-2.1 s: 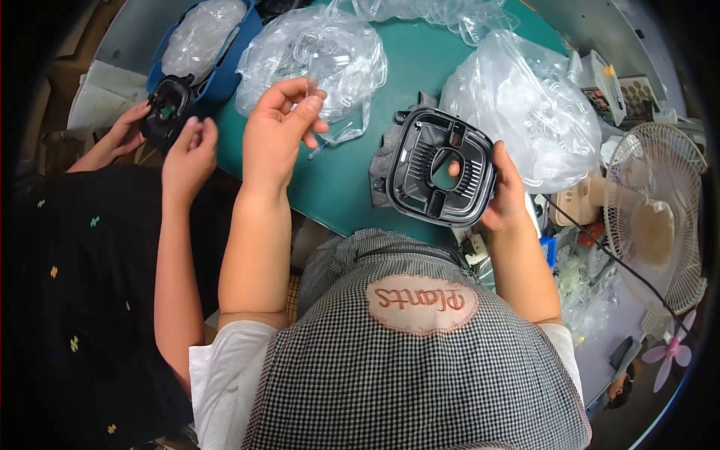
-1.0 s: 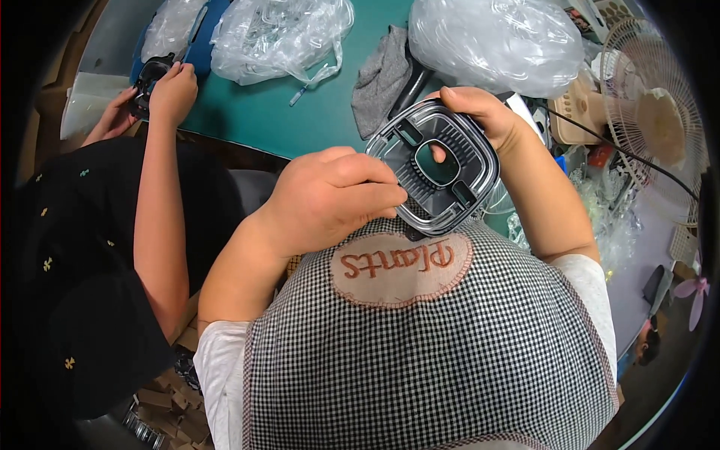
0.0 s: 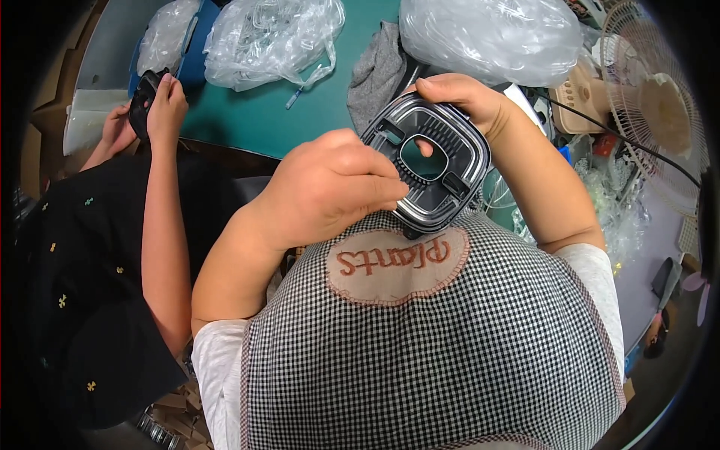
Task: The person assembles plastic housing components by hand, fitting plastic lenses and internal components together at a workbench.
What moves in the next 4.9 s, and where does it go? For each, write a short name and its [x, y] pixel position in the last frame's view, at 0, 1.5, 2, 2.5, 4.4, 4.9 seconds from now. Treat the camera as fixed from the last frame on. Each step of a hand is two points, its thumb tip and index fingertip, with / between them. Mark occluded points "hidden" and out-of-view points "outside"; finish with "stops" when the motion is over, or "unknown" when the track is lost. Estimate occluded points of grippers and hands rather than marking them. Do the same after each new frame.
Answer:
black square plastic housing: [425, 163] [362, 83] [362, 79] [367, 69] [371, 72] [374, 73]
clear U-shaped plastic lens: [403, 205] [371, 149] [369, 145] [372, 146] [373, 124] [379, 125]
left hand: [387, 208]/[402, 190] [359, 162]/[365, 131] [346, 157]/[356, 139] [338, 158]/[354, 141] [349, 134]/[349, 114] [355, 133]/[357, 122]
right hand: [415, 78]/[404, 120] [459, 112]/[389, 67] [462, 123]/[391, 64] [462, 125]/[396, 58] [458, 92]/[404, 57] [456, 91]/[404, 60]

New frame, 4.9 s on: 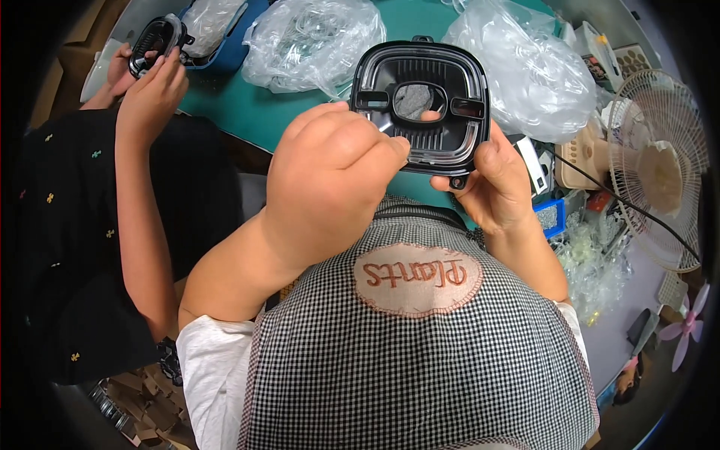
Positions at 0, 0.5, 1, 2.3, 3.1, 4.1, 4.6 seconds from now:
black square plastic housing: [420, 108] [414, 119] [436, 97] [465, 110] [376, 174] [317, 158] [327, 138]
left hand: [392, 159]/[399, 150] [392, 169]/[391, 167] [346, 85]/[322, 47] [365, 63]/[368, 50] [333, 124]/[355, 108] [273, 116]/[286, 101] [287, 116]/[300, 88]
right hand: [489, 140]/[445, 102] [457, 155]/[440, 111] [477, 127]/[462, 96] [521, 167]/[488, 104] [447, 178]/[399, 134] [358, 158]/[333, 119] [368, 131]/[347, 110]

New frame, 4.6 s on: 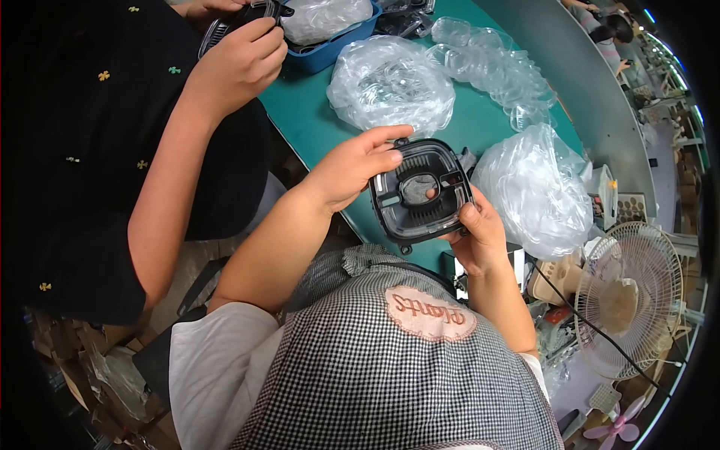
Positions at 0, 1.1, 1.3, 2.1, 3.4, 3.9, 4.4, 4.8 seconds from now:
black square plastic housing: [421, 191] [466, 173] [472, 175] [465, 187] [464, 195] [471, 194] [467, 194] [462, 195]
clear U-shaped plastic lens: [403, 148] [454, 204] [466, 215] [467, 223] [457, 232] stops
left hand: [402, 157]/[412, 140] [427, 211]/[442, 200] [451, 220]/[459, 203] [450, 225]/[461, 213] [438, 232]/[447, 221] [437, 243]/[464, 221] [438, 240]/[460, 225] [446, 235]/[457, 226]
right hand: [468, 206]/[442, 179] [500, 205]/[487, 179] [499, 218]/[493, 181] [507, 225]/[486, 189] [507, 232]/[486, 196] [513, 237]/[491, 194] [498, 228]/[483, 196] [500, 222]/[477, 201]

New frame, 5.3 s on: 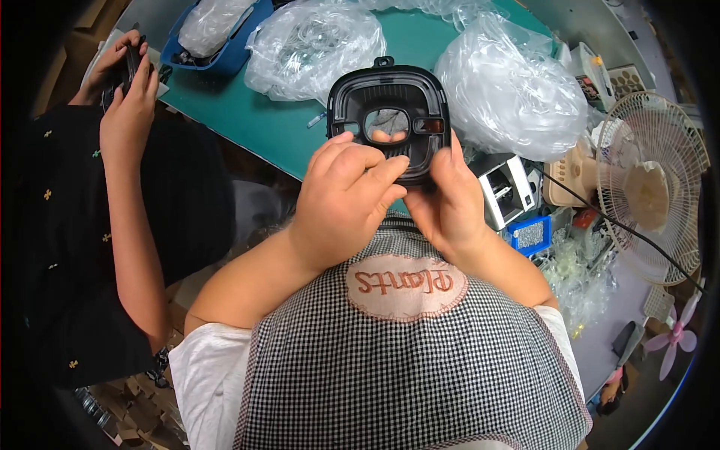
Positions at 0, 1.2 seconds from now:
black square plastic housing: [388, 125] [413, 122]
clear U-shaped plastic lens: [399, 172] [416, 177]
left hand: [393, 191]/[401, 166] [373, 157]/[378, 124]
right hand: [443, 144]/[416, 123] [460, 145]/[444, 114]

